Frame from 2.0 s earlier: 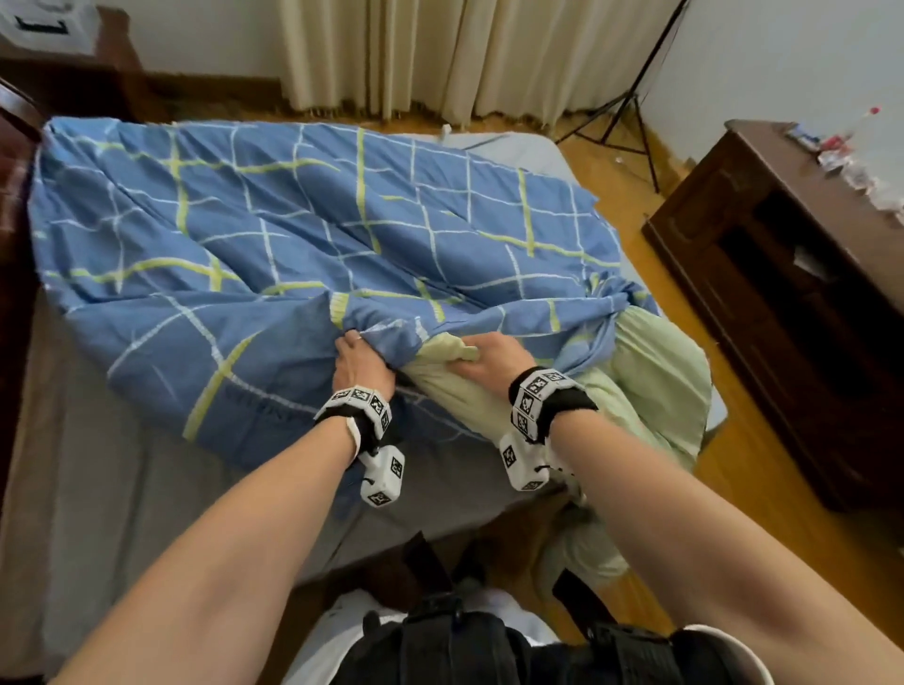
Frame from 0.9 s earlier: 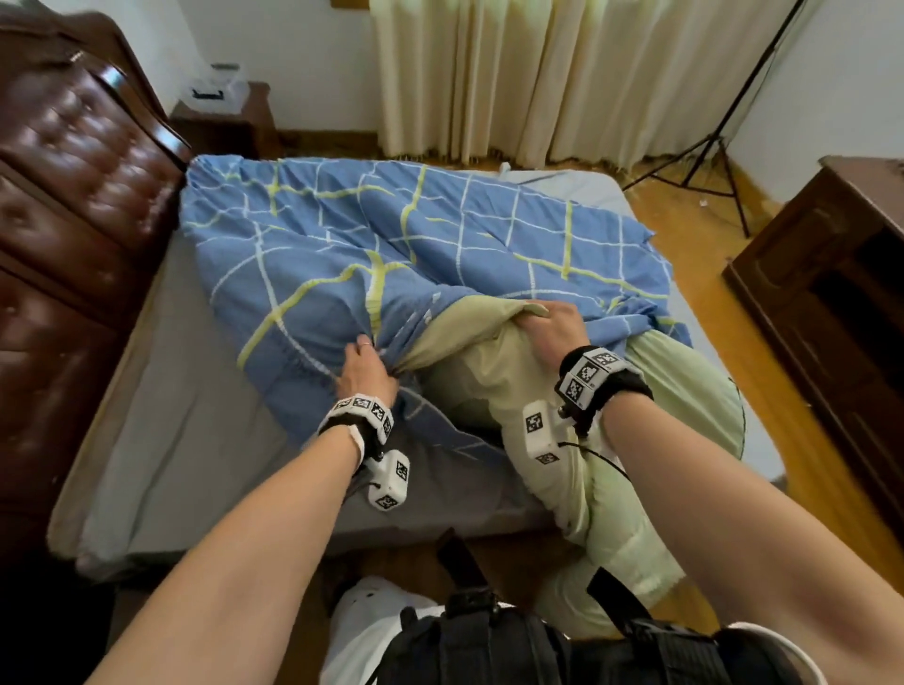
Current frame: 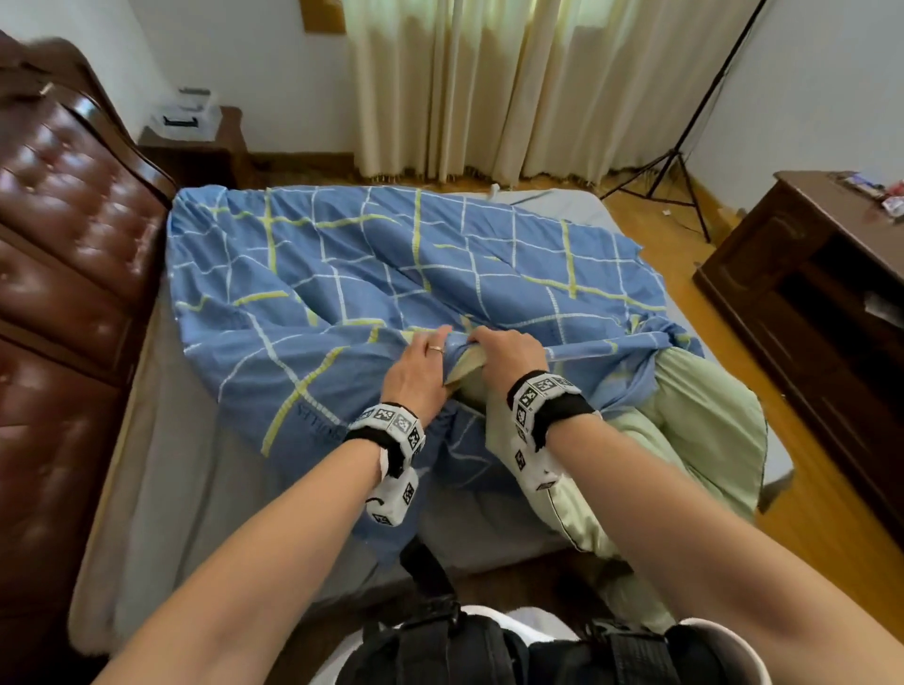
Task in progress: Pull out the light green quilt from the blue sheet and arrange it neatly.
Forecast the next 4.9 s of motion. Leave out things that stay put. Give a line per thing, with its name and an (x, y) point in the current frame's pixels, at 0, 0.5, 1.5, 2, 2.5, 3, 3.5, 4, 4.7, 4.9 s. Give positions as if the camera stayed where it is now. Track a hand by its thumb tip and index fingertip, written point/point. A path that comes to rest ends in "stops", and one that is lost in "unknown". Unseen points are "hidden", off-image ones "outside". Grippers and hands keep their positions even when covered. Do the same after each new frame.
light green quilt: (643, 445) (642, 438) (591, 447) (611, 430) (623, 450) (610, 480) (622, 471) (622, 471) (622, 471) (620, 487)
blue checked duvet cover: (403, 297) (427, 292) (532, 282) (446, 288) (411, 284) (494, 322) (475, 322) (357, 318) (382, 341) (412, 348)
left hand: (441, 381)/(447, 332) (465, 395)/(477, 353) (484, 377)/(488, 357) (423, 400)/(421, 368) (403, 448)/(404, 396) (456, 473)/(446, 425) (447, 470)/(440, 415) (277, 507)/(286, 493) (343, 499)/(339, 443) (442, 509)/(439, 456)
right hand: (488, 355)/(477, 339) (523, 349)/(517, 345) (616, 338)/(612, 316) (462, 361)/(455, 357) (549, 366)/(542, 357) (676, 452)/(667, 445) (497, 502)/(510, 445) (453, 441)/(452, 421) (453, 499)/(462, 467) (526, 520)/(549, 482)

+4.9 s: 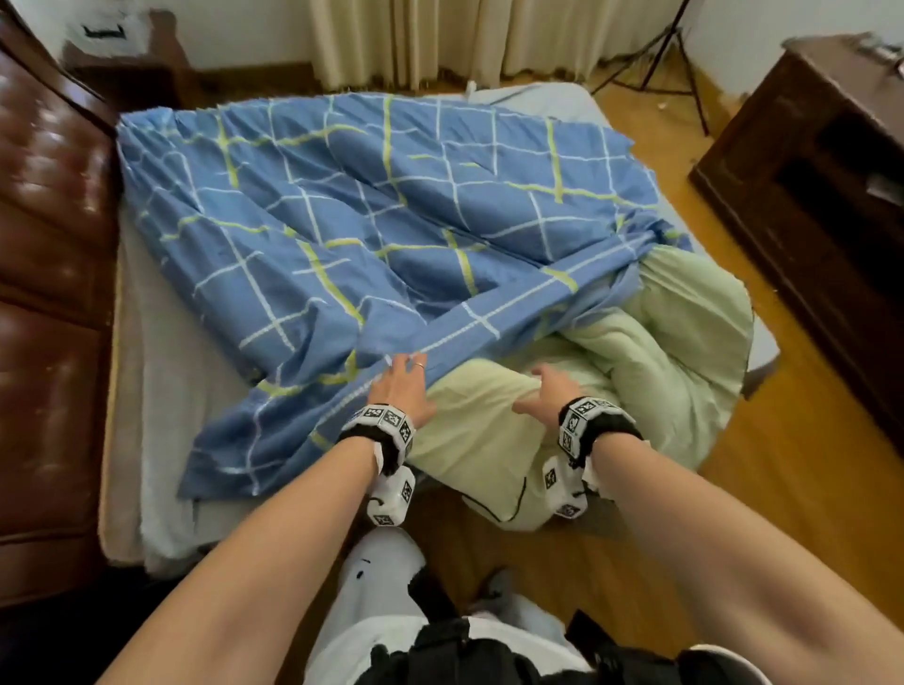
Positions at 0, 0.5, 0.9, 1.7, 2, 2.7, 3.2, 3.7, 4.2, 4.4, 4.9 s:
light green quilt: (607, 381) (596, 390) (590, 396) (604, 445) (583, 425) (570, 425) (572, 430) (538, 405) (553, 384) (552, 395) (580, 382)
blue checked duvet cover: (381, 247) (395, 230) (411, 236) (420, 263) (420, 246) (402, 235) (388, 231) (374, 192) (365, 188) (366, 196) (414, 210)
left hand: (428, 404)/(422, 357) (429, 394)/(442, 342) (436, 384)/(471, 345) (458, 456)/(490, 416) (489, 419)/(498, 415) (409, 386)/(416, 380) (427, 375)/(423, 388) (387, 318)/(410, 309) (389, 349)/(408, 301) (386, 349)/(395, 315) (414, 421)/(405, 428)
right hand: (511, 408)/(533, 373) (482, 413)/(511, 383) (533, 410)/(526, 396) (637, 588)/(629, 569) (531, 507)/(574, 467) (516, 456)/(527, 454) (506, 502)/(562, 457) (526, 373)/(525, 372) (552, 348)/(553, 335) (564, 359)/(565, 348) (591, 359)/(598, 353)

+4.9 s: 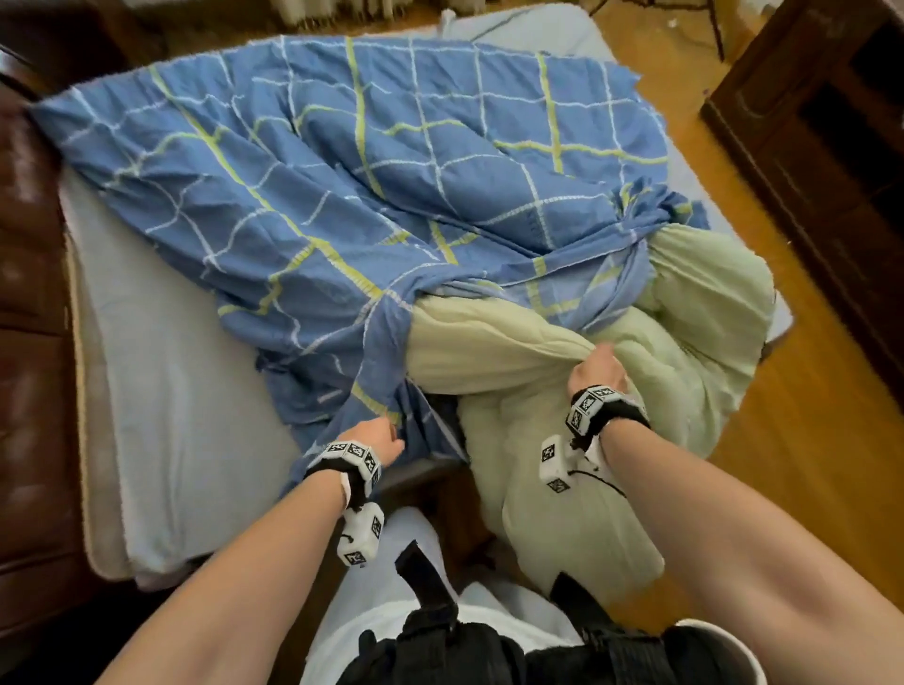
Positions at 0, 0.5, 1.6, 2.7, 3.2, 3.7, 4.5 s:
light green quilt: (579, 381) (599, 297) (590, 270) (636, 270) (628, 249) (608, 261) (565, 322)
blue checked duvet cover: (381, 198) (387, 171) (421, 218) (452, 114) (494, 95) (485, 113) (342, 119)
left hand: (397, 441)/(388, 448) (453, 366)/(440, 354) (488, 366)/(485, 367) (492, 231)/(477, 212) (500, 194)/(470, 174) (493, 209)/(455, 208) (395, 242)/(434, 180)
right hand: (592, 368)/(599, 359) (565, 266)/(586, 220) (616, 286)/(611, 289) (612, 235)/(610, 206) (556, 197)/(559, 153) (531, 213)/(521, 207) (461, 269)/(481, 241)

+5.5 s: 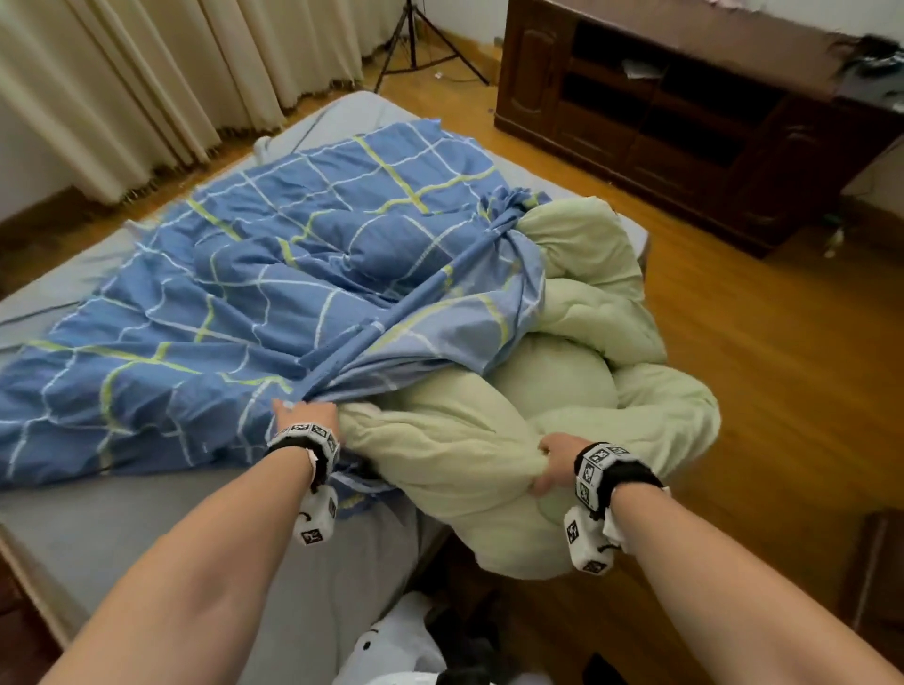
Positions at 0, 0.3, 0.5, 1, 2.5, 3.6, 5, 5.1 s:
light green quilt: (537, 395) (550, 384) (550, 384) (550, 384) (550, 384) (550, 384) (519, 311) (516, 310)
blue checked duvet cover: (304, 304) (317, 305) (317, 305) (317, 305) (355, 251) (296, 298) (317, 277) (316, 277)
left hand: (329, 430)/(328, 426) (362, 361)/(353, 337) (391, 334)/(379, 306) (458, 321)/(420, 297) (415, 318)/(397, 313) (352, 451)/(280, 462) (248, 348)/(250, 342) (220, 331)/(223, 325)
right hand: (528, 493)/(539, 470) (508, 420)/(515, 415) (506, 371)/(510, 373) (498, 319)/(531, 338) (458, 282)/(483, 293) (381, 436)/(397, 424) (547, 300)/(541, 298) (545, 296)/(545, 290)

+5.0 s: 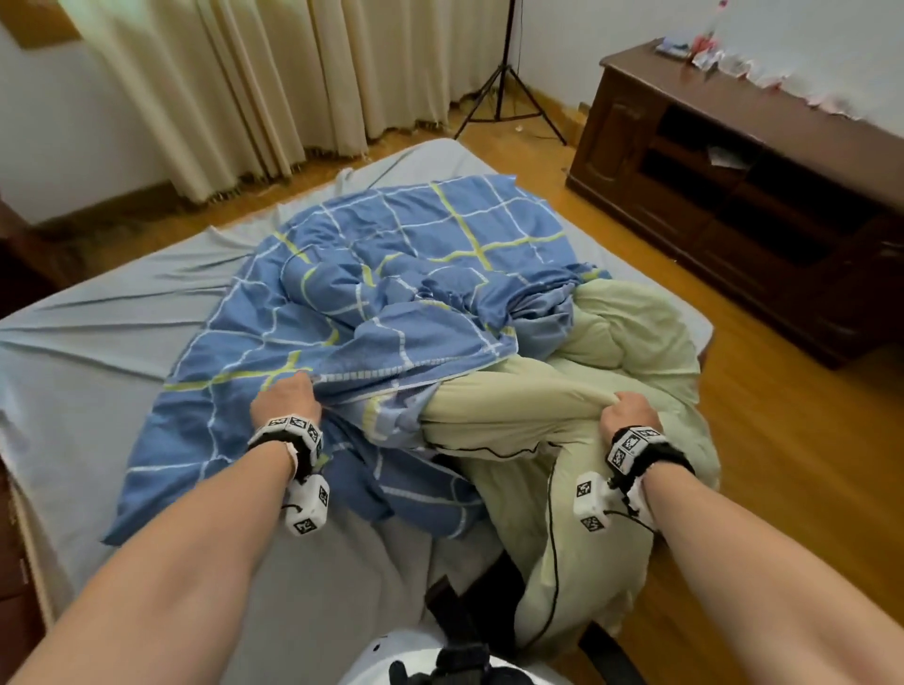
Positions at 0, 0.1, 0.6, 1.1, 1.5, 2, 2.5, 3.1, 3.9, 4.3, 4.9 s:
light green quilt: (579, 417) (581, 416) (583, 427) (585, 426) (593, 432) (589, 438) (575, 405) (553, 415) (567, 421) (574, 414) (586, 416)
blue checked duvet cover: (374, 325) (373, 324) (364, 330) (380, 322) (392, 317) (394, 311) (393, 302) (384, 308) (401, 314) stops
left hand: (299, 403)/(302, 395) (277, 382)/(280, 375) (331, 380)/(326, 361) (419, 429)/(428, 386) (436, 422)/(426, 393) (398, 390)/(402, 385) (349, 368)/(352, 363) (321, 379)/(329, 367) (417, 427)/(382, 391) (384, 373)/(391, 363) (379, 414)/(374, 391)
right hand: (613, 414)/(605, 407) (612, 408)/(610, 398) (567, 422)/(580, 424) (454, 432)/(466, 383) (505, 403)/(498, 394) (570, 394)/(567, 385) (394, 386)/(403, 365) (479, 347)/(470, 341) (535, 364)/(524, 353) (521, 408)/(530, 375) (439, 369)/(441, 361)

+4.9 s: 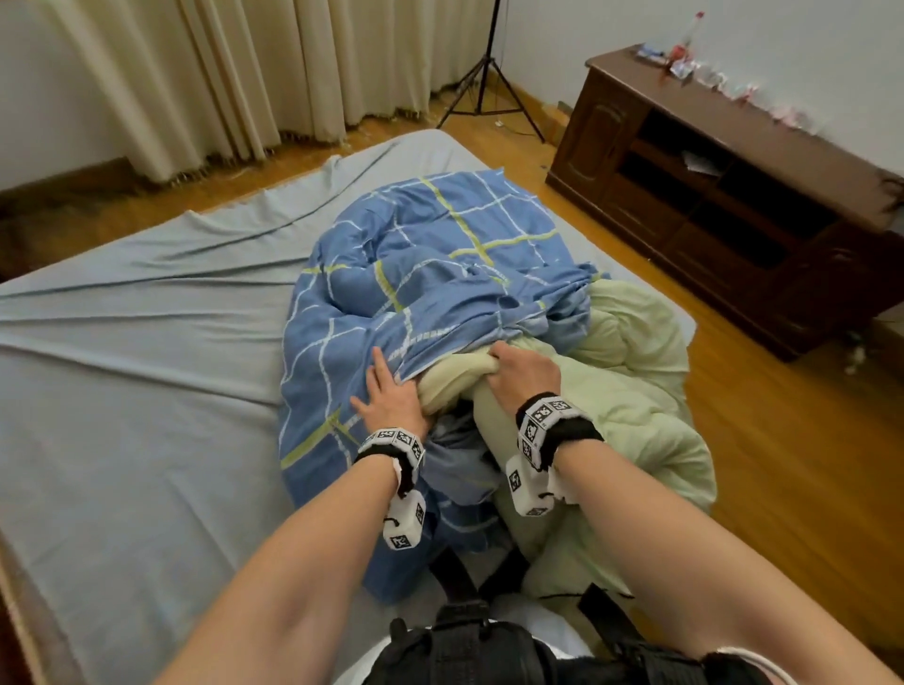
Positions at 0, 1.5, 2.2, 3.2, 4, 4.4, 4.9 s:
light green quilt: (593, 410) (577, 462) stops
blue checked duvet cover: (417, 311) (448, 280) (448, 280) (448, 280) (448, 280) (448, 280) (461, 277)
left hand: (422, 413)/(414, 390) (827, 460)/(812, 450) (896, 380)/(876, 378) (807, 237)/(783, 250) (675, 253)/(654, 264) (642, 252)/(632, 270) (572, 278)/(566, 312)
right hand: (494, 367)/(493, 359) (896, 498)/(884, 490) outside (783, 227)/(765, 228) (667, 228)/(652, 232) (608, 238)/(599, 250) (585, 298)/(576, 303)

